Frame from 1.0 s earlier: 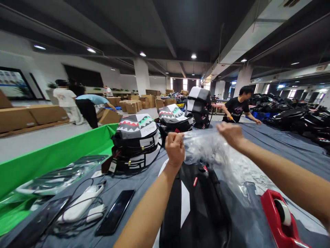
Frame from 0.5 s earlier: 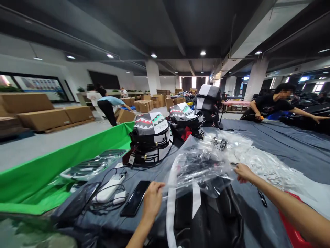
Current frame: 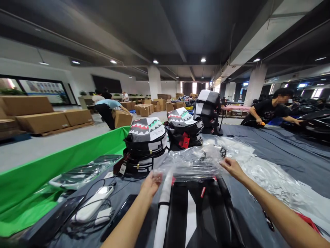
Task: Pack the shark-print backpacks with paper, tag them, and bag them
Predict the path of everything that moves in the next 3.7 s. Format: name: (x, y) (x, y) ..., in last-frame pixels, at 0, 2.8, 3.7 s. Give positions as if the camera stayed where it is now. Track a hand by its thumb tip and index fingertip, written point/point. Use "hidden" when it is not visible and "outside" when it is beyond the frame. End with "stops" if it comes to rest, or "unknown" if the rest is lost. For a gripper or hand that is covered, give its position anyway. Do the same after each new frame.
clear plastic bag: (191, 163) (199, 225) (189, 210)
black backpack with white trim: (196, 212) (196, 224) (194, 190)
left hand: (158, 171)/(157, 175) outside outside
right hand: (220, 162)/(225, 167) outside outside

